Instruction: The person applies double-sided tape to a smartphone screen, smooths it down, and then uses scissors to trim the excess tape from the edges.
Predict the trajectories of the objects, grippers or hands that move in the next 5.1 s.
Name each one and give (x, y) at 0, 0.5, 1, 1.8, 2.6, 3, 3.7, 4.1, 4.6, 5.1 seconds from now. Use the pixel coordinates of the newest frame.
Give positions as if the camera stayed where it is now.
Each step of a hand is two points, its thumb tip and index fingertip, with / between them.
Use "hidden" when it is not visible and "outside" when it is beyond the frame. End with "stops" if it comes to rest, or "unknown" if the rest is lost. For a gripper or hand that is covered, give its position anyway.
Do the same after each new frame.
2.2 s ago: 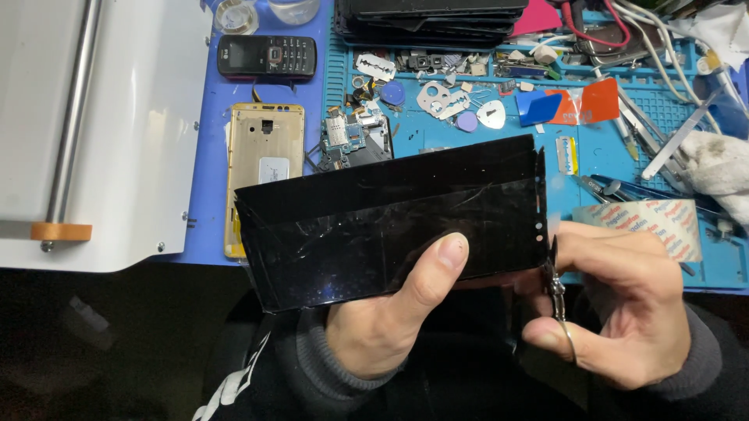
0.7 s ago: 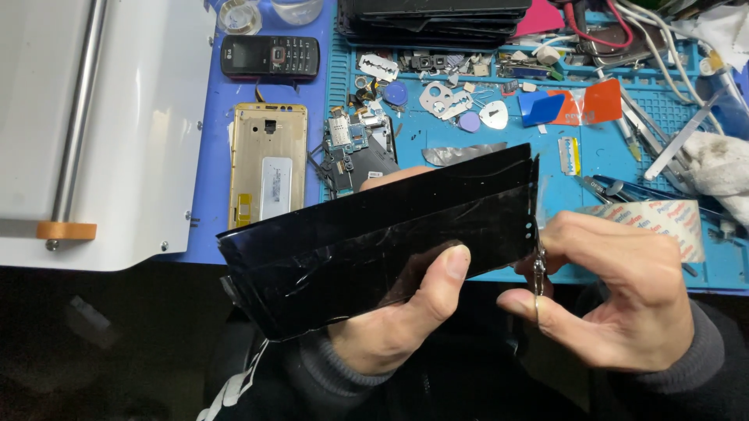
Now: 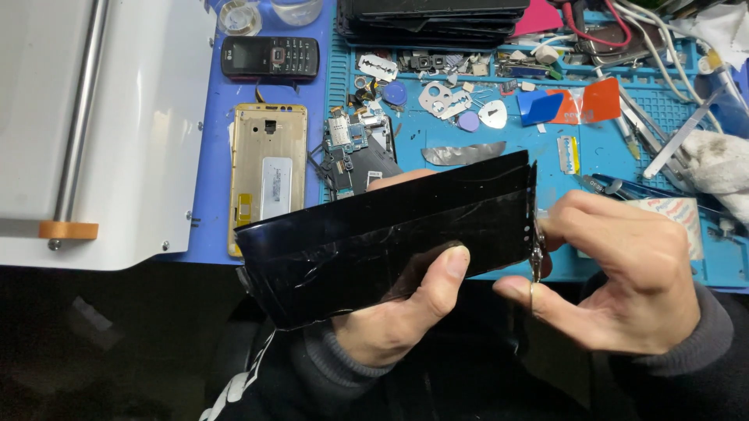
black smartphone screen with tape: (390, 239) (380, 237) (393, 238) (389, 244) (389, 241) (392, 247) (388, 238) (390, 229) (472, 323) (480, 329)
small metal scissors: (536, 250) (563, 263) (541, 261) (539, 250) (536, 239) (541, 243) (538, 234) (653, 190) (592, 220) (589, 241)
left hand: (455, 258)/(438, 189) (446, 257)/(436, 179) (452, 261)/(453, 195) (459, 262)/(458, 208) (454, 263)/(464, 226) (456, 265)/(454, 193) (449, 260)/(444, 195) (438, 280)/(446, 280) (464, 382)/(469, 362) (477, 375)/(465, 357)
right hand: (506, 288)/(533, 249) (527, 305)/(539, 242) (527, 318)/(528, 264) (513, 298)/(535, 244) (512, 278)/(530, 250) (514, 285)/(533, 238) (535, 269)/(534, 227) (583, 224)/(592, 163) (549, 258)/(570, 231) (541, 272)/(563, 239)

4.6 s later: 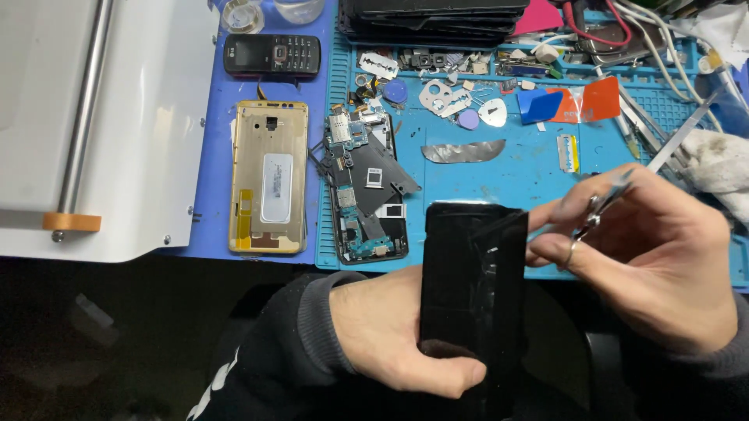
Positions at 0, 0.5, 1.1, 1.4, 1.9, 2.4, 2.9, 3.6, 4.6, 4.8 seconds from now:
black smartphone screen with tape: (473, 313) (481, 321) (473, 323) (460, 324) (466, 310) (493, 331) (492, 325) stops
small metal scissors: (594, 213) (591, 234) (590, 228) (574, 235) (638, 294) (590, 271) (576, 265) (566, 258) (560, 254) (558, 252)
left hand: (464, 372)/(469, 352) (477, 365)/(466, 348) (457, 240)/(421, 290) (468, 228)/(429, 289) (484, 285)/(498, 266) (516, 308)/(553, 267) (515, 297)/(547, 260) (517, 299)/(544, 264) (510, 302)/(522, 288) (511, 302)/(521, 288)
right hand: (551, 251)/(572, 224) (543, 266)/(566, 232) (542, 261)/(555, 232) (529, 267)/(546, 234) (633, 331)/(604, 269) (600, 326)/(588, 267) (590, 328)/(584, 272) (588, 313)/(574, 266) (584, 300)/(560, 252) (585, 301)/(561, 254)

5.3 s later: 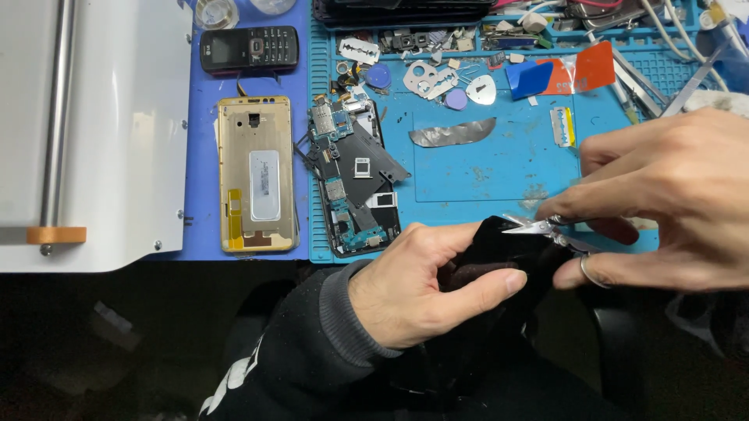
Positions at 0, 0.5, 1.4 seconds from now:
small metal scissors: (547, 228) (541, 228) (609, 159)
left hand: (506, 283)/(516, 268) (511, 286)/(512, 276) (498, 266)/(521, 229)
right hand: (576, 279)/(546, 230) (576, 276)/(542, 231) (600, 215)/(568, 151)

